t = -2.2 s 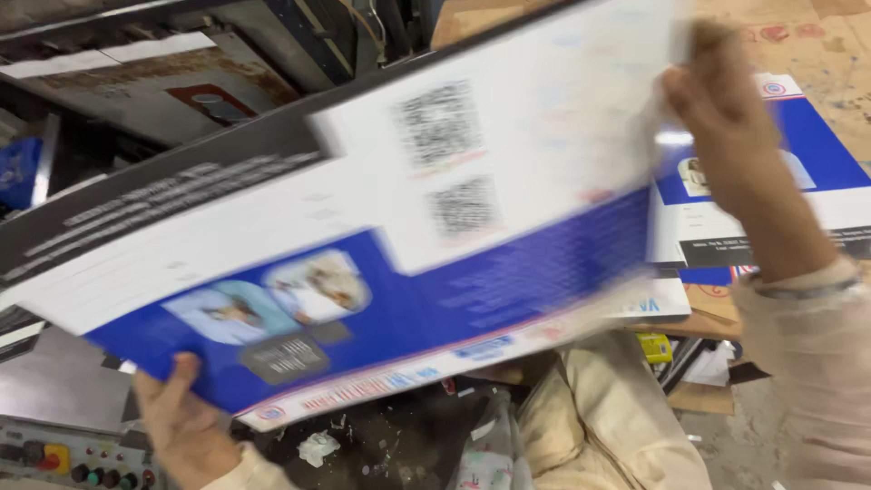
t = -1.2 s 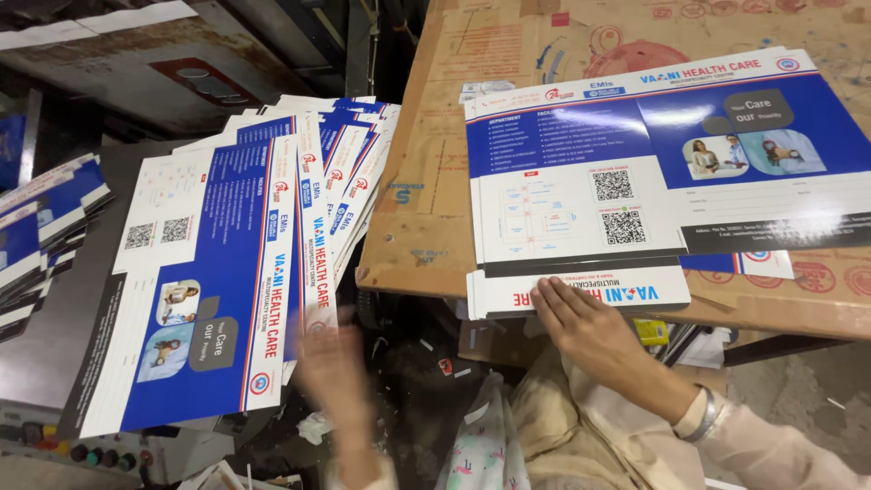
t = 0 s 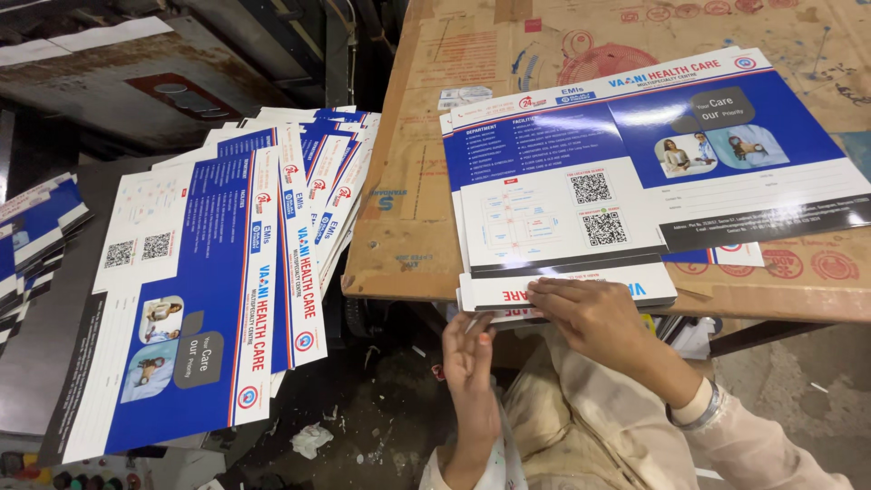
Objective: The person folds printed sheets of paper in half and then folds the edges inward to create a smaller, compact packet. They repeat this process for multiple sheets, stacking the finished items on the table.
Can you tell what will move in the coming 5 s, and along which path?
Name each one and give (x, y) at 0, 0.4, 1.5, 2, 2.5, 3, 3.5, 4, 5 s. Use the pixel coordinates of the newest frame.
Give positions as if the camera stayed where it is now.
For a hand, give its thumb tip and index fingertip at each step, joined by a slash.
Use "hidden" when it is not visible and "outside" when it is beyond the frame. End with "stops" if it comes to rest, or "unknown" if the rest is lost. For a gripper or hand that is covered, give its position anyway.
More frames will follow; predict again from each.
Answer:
blue and white printed folder sheet: (637, 170) (586, 134) (525, 165) (507, 169) (506, 169) (505, 178) (514, 174) (523, 172) (704, 120)
left hand: (487, 333)/(475, 310) (416, 217)/(421, 205) (517, 246)/(512, 232) (530, 216)/(510, 209) (523, 224)/(519, 185) (521, 226)/(518, 196) (589, 212)/(577, 174) (522, 252)/(519, 215) (567, 262)/(571, 250)
right hand: (551, 312)/(537, 295) (543, 323)/(517, 296) (676, 271)/(685, 249) (652, 248)/(649, 208) (496, 250)/(531, 195) (612, 230)/(639, 174) (646, 221)/(648, 187) (685, 283)/(694, 268) (603, 269)/(592, 251)

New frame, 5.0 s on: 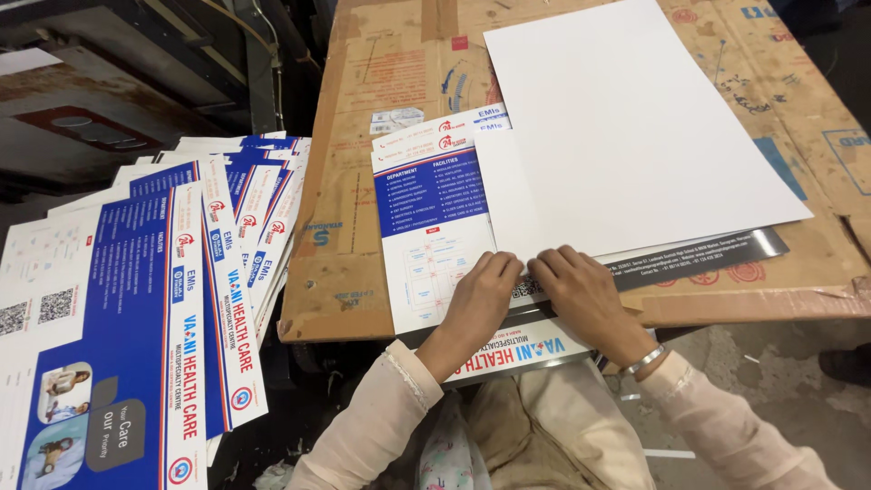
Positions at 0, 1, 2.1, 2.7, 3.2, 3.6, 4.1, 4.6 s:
blue and white printed folder sheet: (626, 136) (624, 135) (592, 141) (584, 144) (577, 146) (521, 169) (448, 195) (447, 192)
small white tape backing strip: hidden hidden hidden (517, 280) (822, 234) stops
left hand: (515, 283)/(518, 271) (501, 284)/(511, 232) (510, 275)/(521, 261) (511, 273)/(521, 261) (512, 277)/(517, 264) (546, 304)/(545, 297) (464, 256)/(439, 234) (472, 254)/(445, 242)
right hand: (549, 286)/(538, 270) (545, 274)/(534, 252) (522, 273)/(523, 261) (524, 276)/(526, 267) (724, 343)/(730, 311) (582, 301)/(588, 293) (598, 296)/(604, 300) (597, 290)/(609, 308)

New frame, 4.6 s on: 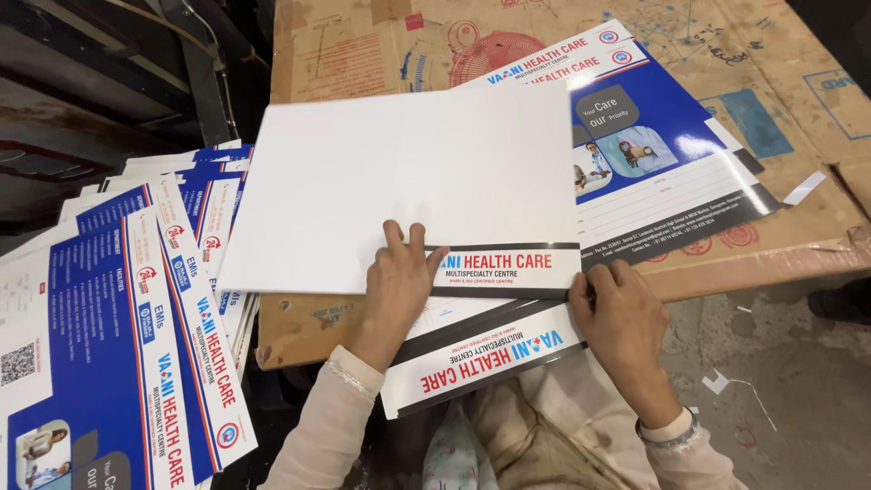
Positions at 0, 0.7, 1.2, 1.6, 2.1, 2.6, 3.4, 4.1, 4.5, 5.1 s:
blue and white printed folder sheet: (408, 191) (389, 211) (389, 215) (382, 216) (395, 210) (387, 215) (399, 223) (319, 249) (62, 340) (82, 373)
left hand: (445, 253)/(415, 244) (443, 254)/(431, 215) (439, 262)/(432, 223) (491, 258)/(477, 215) (455, 239)/(440, 204) (455, 250)/(439, 210) (335, 315)/(289, 287) (122, 416)/(87, 403) outside (264, 459)/(242, 444)
right hand: (579, 276)/(593, 293) (478, 343)/(515, 266) (481, 339)/(515, 243) (501, 323)/(543, 229) (522, 304)/(565, 219) (450, 272)/(462, 194) (547, 311)/(528, 254) (589, 133)/(584, 90) (517, 270)/(493, 205) (531, 369)/(487, 319)

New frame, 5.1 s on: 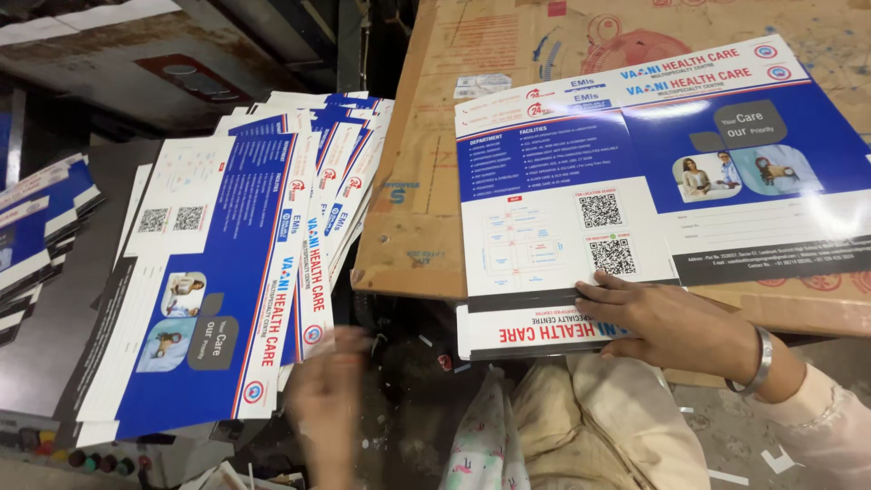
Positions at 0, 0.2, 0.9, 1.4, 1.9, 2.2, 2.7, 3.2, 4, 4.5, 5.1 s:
blue and white printed folder sheet: (646, 191) (655, 183) (737, 69) (607, 167) (573, 164) (560, 155) (569, 151) (580, 169) (740, 121) (739, 108) (734, 106)
left hand: (342, 363)/(327, 345) (486, 357)/(497, 353) (557, 151)/(591, 99) (559, 283)/(585, 264) (567, 242)/(569, 202) (636, 227)/(645, 194) (598, 226)/(600, 185) (565, 264)/(560, 213) (572, 273)/(584, 250) (574, 260)/(569, 242) (568, 269)/(552, 220)
right hand: (609, 361)/(574, 304) (609, 345)/(577, 302) (610, 348)/(590, 327) (700, 326)/(679, 282) (675, 274)/(680, 254) (653, 259)/(670, 231) (591, 252)/(633, 184) (736, 306)/(760, 273) (594, 279)/(593, 264) (599, 254)/(599, 243) (600, 259)/(610, 247)

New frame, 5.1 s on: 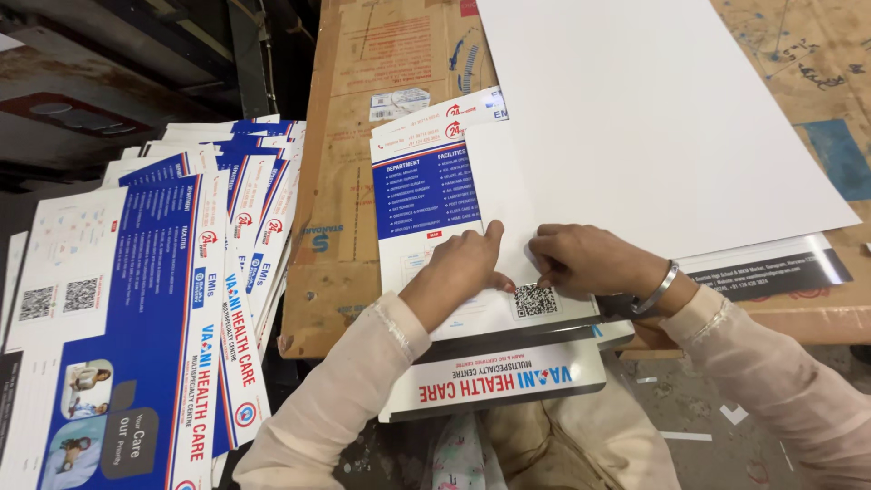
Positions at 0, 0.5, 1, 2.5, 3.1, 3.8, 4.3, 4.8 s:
blue and white printed folder sheet: (653, 129) (668, 135) (634, 135) (603, 130) (601, 133) (593, 143) (493, 172) (471, 193)
left hand: (515, 294)/(492, 243) (497, 303)/(518, 241) (525, 288)/(539, 271) (527, 289)/(528, 279) (524, 288)/(531, 276) (534, 293)/(533, 281) (558, 316)/(556, 281) (498, 266)/(465, 222)
right hand: (545, 284)/(553, 270) (554, 281)/(551, 269) (551, 292)/(555, 276) (546, 286)/(542, 274) (539, 292)/(543, 282) (757, 341)/(771, 324) (618, 312)/(621, 302) (641, 296)/(651, 300)

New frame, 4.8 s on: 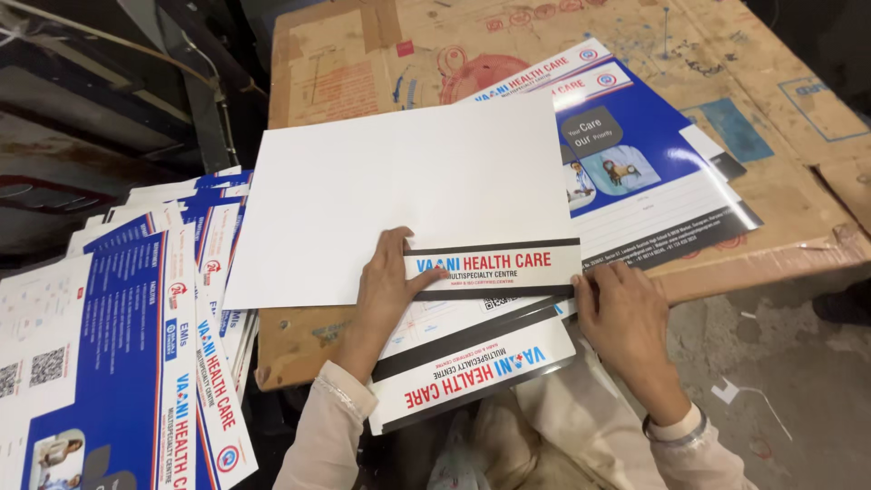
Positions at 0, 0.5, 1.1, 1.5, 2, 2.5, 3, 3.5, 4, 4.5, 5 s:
blue and white printed folder sheet: (408, 204) (404, 204) (409, 202) (409, 198) (403, 199) (401, 203) (399, 202) (432, 218) (361, 322) (248, 287) (86, 405)
left hand: (446, 269)/(409, 232) (440, 270)/(408, 253) (449, 260)/(451, 222) (449, 264)/(449, 226) (505, 246)/(499, 205) (431, 239)/(412, 201) (426, 233)/(408, 208) (415, 232)/(399, 208) (139, 439)/(10, 406) (23, 455)/outside outside
right hand: (578, 275)/(589, 278) (576, 265)/(595, 269) (428, 378)/(466, 279) (498, 340)/(551, 247) (500, 332)/(548, 244) (408, 304)/(414, 226) (540, 269)/(547, 208) (589, 334)/(571, 299) (785, 229)/(749, 209) (589, 53)/(590, 31) (535, 370)/(479, 304)

